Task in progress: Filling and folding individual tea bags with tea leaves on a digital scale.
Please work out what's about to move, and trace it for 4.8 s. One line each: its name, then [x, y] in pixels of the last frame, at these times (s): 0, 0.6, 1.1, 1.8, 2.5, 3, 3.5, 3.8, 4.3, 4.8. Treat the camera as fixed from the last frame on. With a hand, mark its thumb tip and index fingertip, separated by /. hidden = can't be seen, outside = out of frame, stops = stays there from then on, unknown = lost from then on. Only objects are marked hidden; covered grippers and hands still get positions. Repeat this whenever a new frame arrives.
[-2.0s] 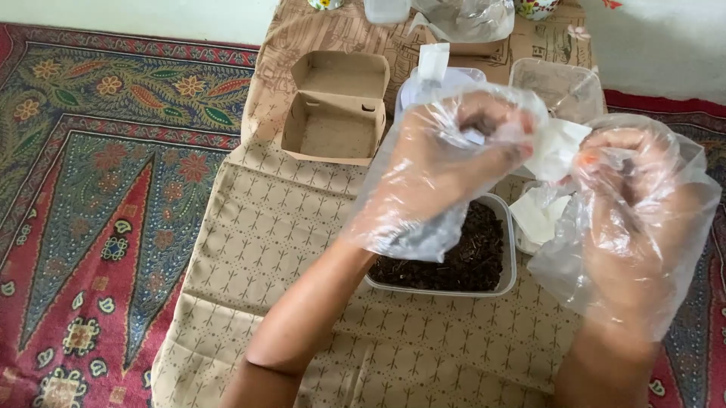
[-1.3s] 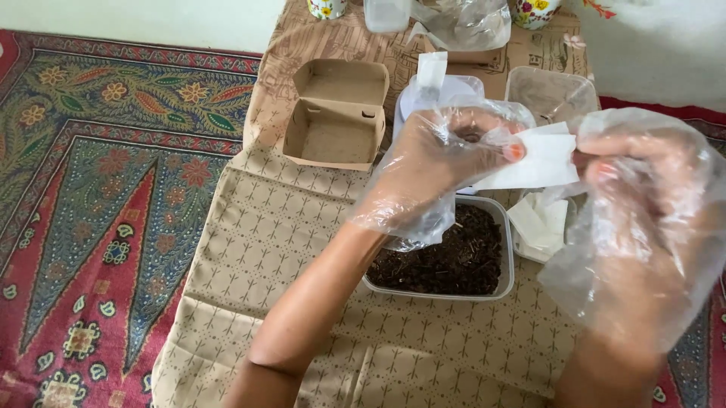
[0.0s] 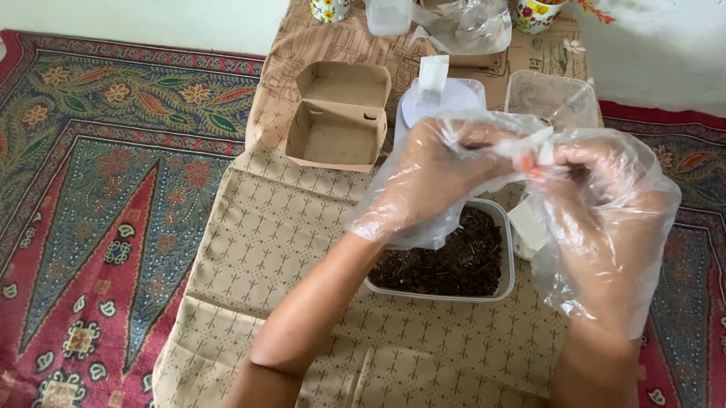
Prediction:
white paper tea bag: [526, 152] [524, 160] [539, 146] [543, 155] [548, 149] [537, 157] [530, 143] [532, 134] [484, 90] [482, 92]
left hand: [521, 166]/[525, 142] [506, 158]/[528, 147] [525, 153]/[522, 144] [539, 160]/[548, 149] [514, 184]/[545, 137] [474, 156]/[490, 126] [508, 146]/[509, 149] [503, 147]/[505, 154] [460, 112]/[463, 103] [464, 102]/[465, 90]
right hand: [527, 161]/[542, 158] [542, 167]/[547, 160] [537, 166]/[551, 169] [556, 166]/[558, 155] [565, 169]/[563, 147] [532, 177]/[523, 152] [531, 171]/[528, 144] [546, 169]/[553, 139] [478, 203]/[460, 199] [425, 240]/[416, 233]

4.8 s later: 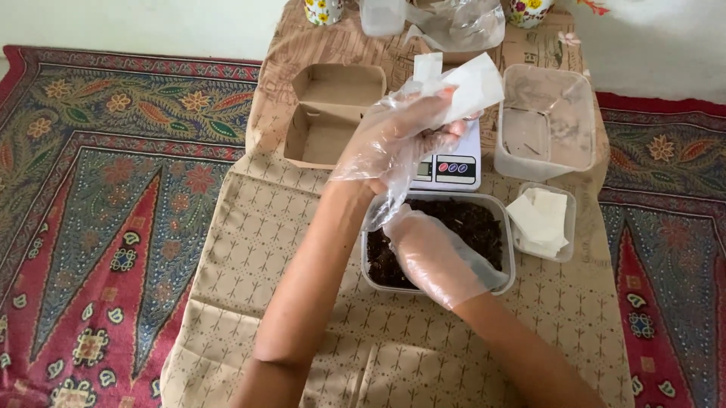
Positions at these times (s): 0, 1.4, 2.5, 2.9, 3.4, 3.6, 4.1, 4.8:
white paper tea bag: [471, 88] [455, 128] [464, 171] [465, 176] [467, 183] [467, 186] [470, 188] [449, 141]
left hand: [452, 99]/[454, 87] [414, 163]/[447, 125] [454, 173]/[457, 189] [455, 174]/[457, 199] [454, 179]/[455, 209] [458, 181]/[451, 215] [456, 189]/[453, 212] [426, 145]/[437, 144]
right hand: [426, 237]/[417, 231] [476, 196]/[465, 185] [487, 163]/[479, 154] [501, 182]/[482, 156] [501, 204]/[487, 168] [497, 194]/[483, 172] [502, 195]/[490, 165] [441, 206]/[436, 203]

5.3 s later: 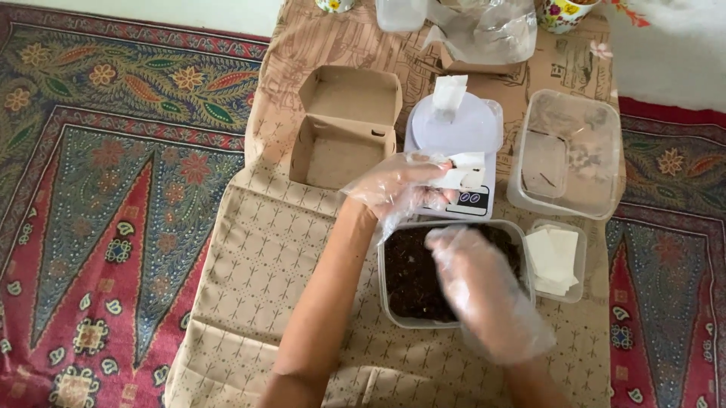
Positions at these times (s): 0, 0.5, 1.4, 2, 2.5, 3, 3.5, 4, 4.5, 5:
white paper tea bag: [462, 171] [463, 169] [476, 187] [447, 237] [458, 273] [461, 289] [461, 287] [460, 288] [465, 288] [459, 275]
left hand: [448, 170]/[448, 166] [450, 165]/[453, 169] [452, 182]/[462, 181] [430, 239]/[448, 241] [439, 276]/[448, 277] [445, 282]/[454, 279] [443, 281]/[451, 274] [447, 283]/[449, 281] [450, 280]/[457, 290] [438, 268]/[452, 271]
right hand: [436, 255]/[433, 250] [428, 278]/[401, 258] [417, 279]/[416, 281] [490, 296]/[485, 277] [503, 303]/[497, 285] [487, 304]/[480, 296] [489, 300]/[478, 294] [501, 307]/[477, 289] [506, 298]/[494, 296] [489, 305]/[473, 297]

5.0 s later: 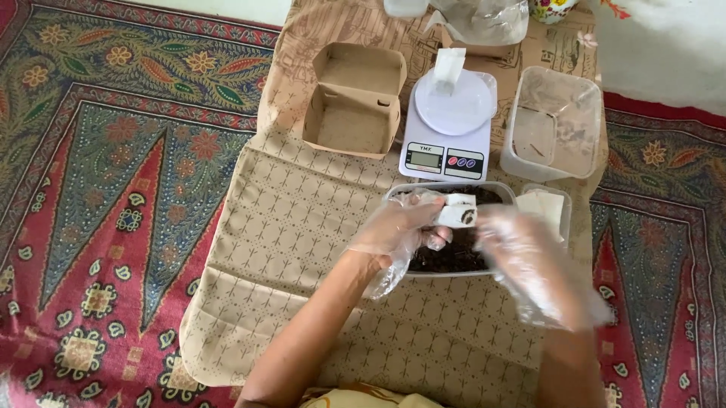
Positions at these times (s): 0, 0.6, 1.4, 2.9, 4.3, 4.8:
white paper tea bag: [457, 211] [436, 186] [456, 173] [454, 203] [450, 209] [471, 221]
left hand: [439, 203]/[451, 210] [409, 182]/[418, 190] [443, 165]/[450, 169] [435, 197]/[445, 191] [442, 220]/[436, 213] [452, 229]/[448, 209]
right hand: [483, 239]/[469, 234] [419, 219]/[414, 220] [448, 227]/[444, 227] [485, 243]/[482, 201] [488, 241]/[487, 243] [503, 237]/[487, 232]

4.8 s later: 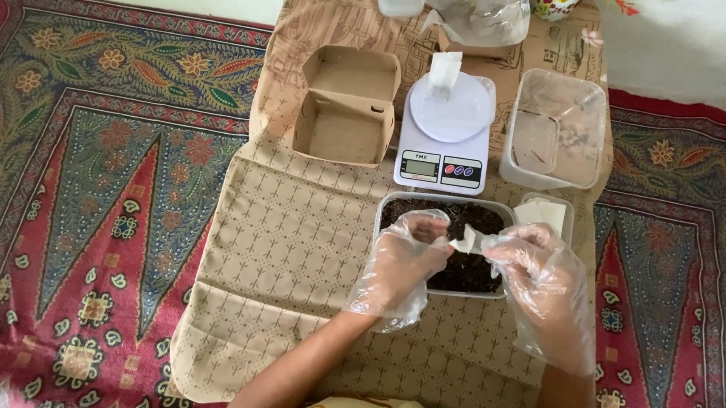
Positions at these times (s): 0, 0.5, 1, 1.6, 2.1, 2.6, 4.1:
white paper tea bag: [470, 240] [478, 233] [477, 223] [470, 228] [465, 243] [457, 238] [447, 245]
left hand: [449, 249]/[445, 226] [426, 226]/[452, 214] [466, 220]/[464, 238] [443, 234]/[467, 227] [459, 248]/[455, 240] [445, 233]/[459, 200] [453, 225]/[448, 242]
right hand: [503, 257]/[486, 252] [517, 258]/[494, 246] [520, 257]/[489, 251] [515, 255]/[489, 250] [509, 255]/[486, 250] [494, 246]/[481, 241] [460, 261]/[454, 245]

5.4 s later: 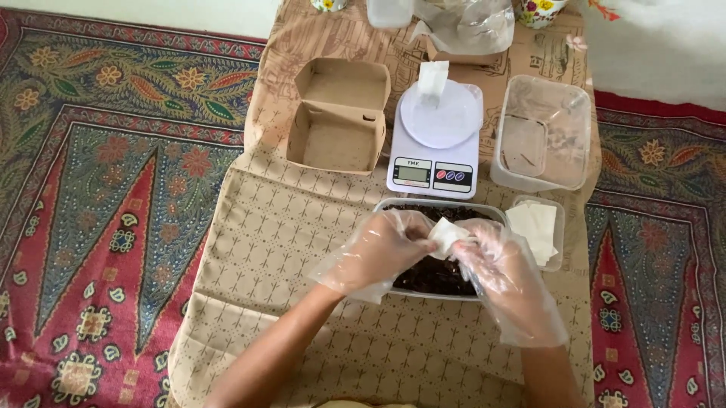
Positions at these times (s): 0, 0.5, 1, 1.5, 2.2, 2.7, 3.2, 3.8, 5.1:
white paper tea bag: [448, 237] [452, 232] [461, 223] [452, 223] [452, 241] [453, 241] [454, 241] [460, 245] [459, 198]
left hand: [434, 246]/[435, 248] [438, 250]/[437, 249] [449, 246]/[450, 239] [461, 251]/[453, 243] [438, 260]/[446, 256] [440, 261]/[449, 252] [442, 258]/[448, 251] [443, 252]/[453, 244] [433, 198]/[449, 188]
right hand: [452, 255]/[449, 260] [452, 251]/[447, 257] [462, 254]/[453, 252] [464, 246]/[466, 240] [477, 250]/[472, 247] [472, 250]/[472, 245] [469, 260]/[464, 246] [469, 260]/[472, 254] [413, 263]/[408, 248]

